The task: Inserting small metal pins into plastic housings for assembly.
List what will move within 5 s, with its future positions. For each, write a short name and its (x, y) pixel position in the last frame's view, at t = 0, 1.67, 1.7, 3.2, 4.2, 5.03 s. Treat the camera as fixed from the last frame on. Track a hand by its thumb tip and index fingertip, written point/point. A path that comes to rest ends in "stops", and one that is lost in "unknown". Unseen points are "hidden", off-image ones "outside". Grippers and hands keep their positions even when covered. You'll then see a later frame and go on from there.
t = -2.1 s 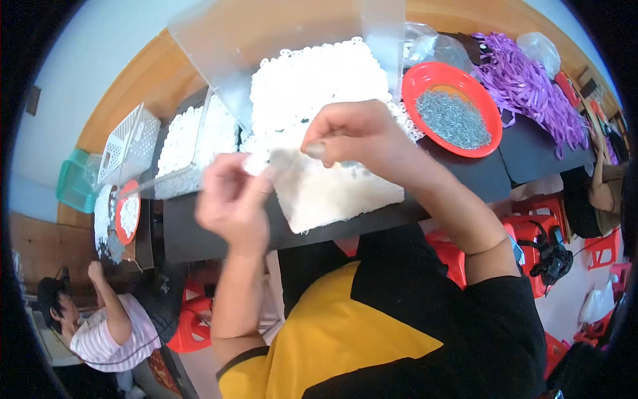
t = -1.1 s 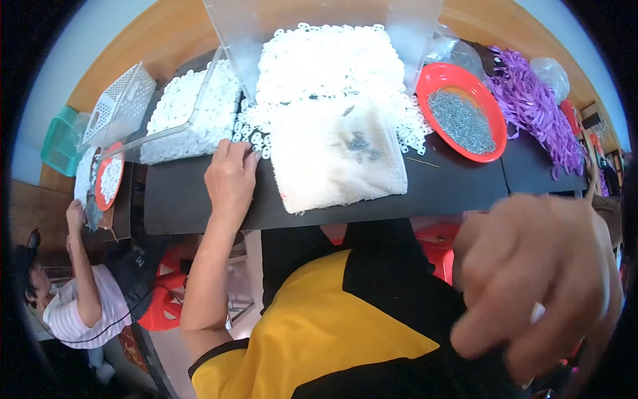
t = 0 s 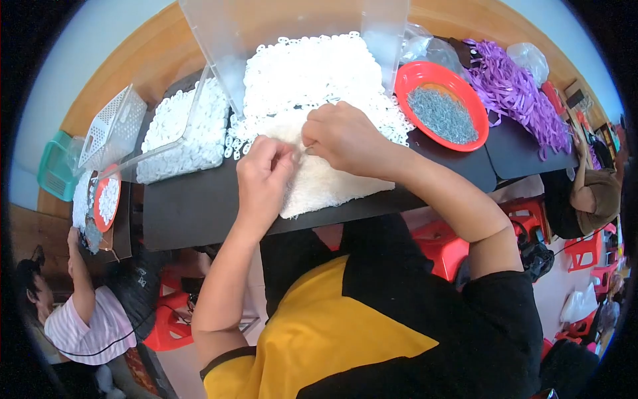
left hand: (292, 155)/(289, 155) (367, 321)/(392, 295) (346, 265)/(356, 247) (305, 165)/(298, 164) (291, 146)/(292, 144) (282, 148)/(286, 148)
right hand: (313, 146)/(315, 143) (304, 120)/(305, 120) (305, 121)/(305, 120) (301, 131)/(299, 128) (297, 139)/(296, 135) (298, 144)/(298, 141)

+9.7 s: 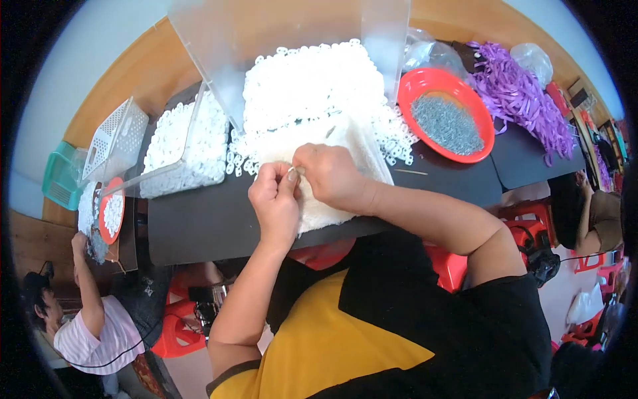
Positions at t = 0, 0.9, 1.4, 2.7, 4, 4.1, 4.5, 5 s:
left hand: (293, 171)/(292, 176) (293, 166)/(295, 168) (292, 165)/(295, 168) (276, 163)/(280, 163) stops
right hand: (304, 169)/(299, 165) (315, 80)/(319, 78) (318, 84)/(315, 82) (351, 217)/(325, 181) (380, 206)/(340, 176) (383, 203)/(344, 175) (389, 184)/(362, 170) (375, 177)/(359, 167)

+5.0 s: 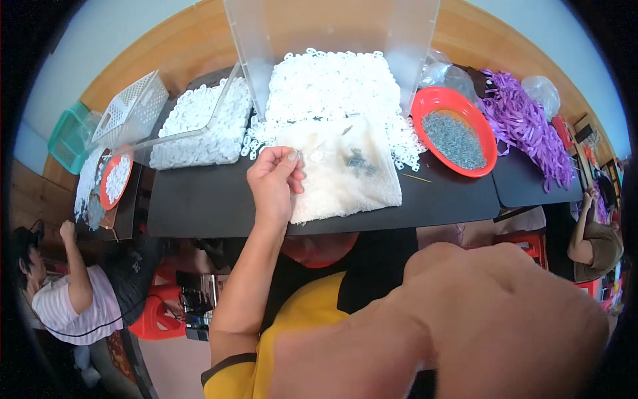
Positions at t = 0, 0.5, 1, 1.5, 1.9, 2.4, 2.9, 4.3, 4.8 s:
white plastic ring-ended piece: (316, 156) (316, 156) (316, 156) (316, 156) (316, 158) (316, 161) (315, 163) (299, 151) (295, 149)
right hand: (399, 140)/(386, 134) (441, 142)/(434, 140) (385, 132)/(382, 132) (393, 128)/(394, 131) (321, 154)/(329, 149) (326, 163)/(323, 158) (325, 165)/(316, 160) (307, 151)/(304, 149) (299, 151)/(295, 148)

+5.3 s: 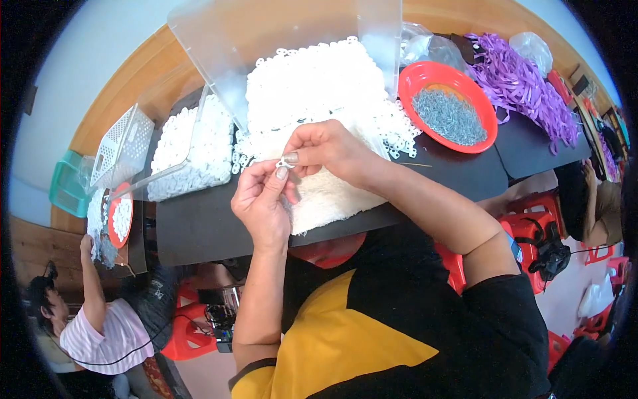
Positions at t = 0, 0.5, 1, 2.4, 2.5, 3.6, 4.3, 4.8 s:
white plastic housing: (282, 167) (287, 173) (293, 175) (295, 179) (295, 178) (287, 168) (293, 173) (289, 169)
white plastic ring-ended piece: (285, 163) (287, 169) (293, 172) (294, 176) (294, 176) (289, 164) stops
left hand: (280, 168)/(277, 162) (292, 173)/(279, 158) (298, 179)/(286, 163) (304, 182)/(289, 167) (304, 181)/(290, 166) (285, 169)/(285, 172) (290, 171)/(292, 176) (285, 170)/(288, 174)
right hand: (290, 157)/(288, 161) (292, 161)/(295, 170) (298, 165)/(302, 169) (301, 173)/(305, 178) (301, 170)/(304, 176) (294, 157)/(295, 164) stops

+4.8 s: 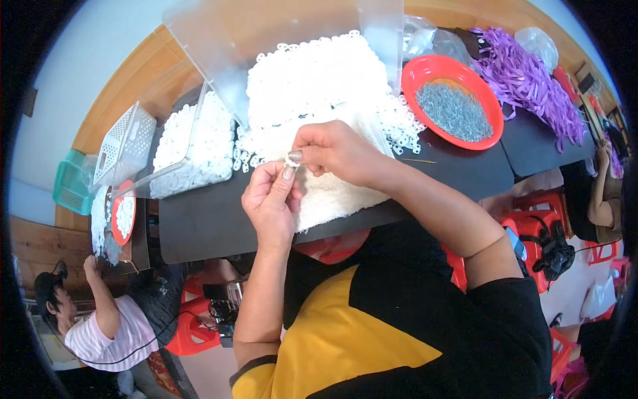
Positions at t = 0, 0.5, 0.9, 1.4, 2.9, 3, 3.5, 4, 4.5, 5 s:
left hand: (286, 167)/(289, 171) (285, 164)/(287, 169) (287, 155)/(291, 157) (287, 157)/(291, 160) (287, 165)/(284, 154) stops
right hand: (295, 157)/(299, 162) (296, 157)/(298, 160) (299, 144)/(301, 151) (298, 146)/(301, 152) (291, 155)/(297, 167) (291, 156)/(296, 167) (291, 158)/(295, 170) (292, 150)/(297, 165) (289, 158)/(297, 173) (288, 154)/(294, 169)

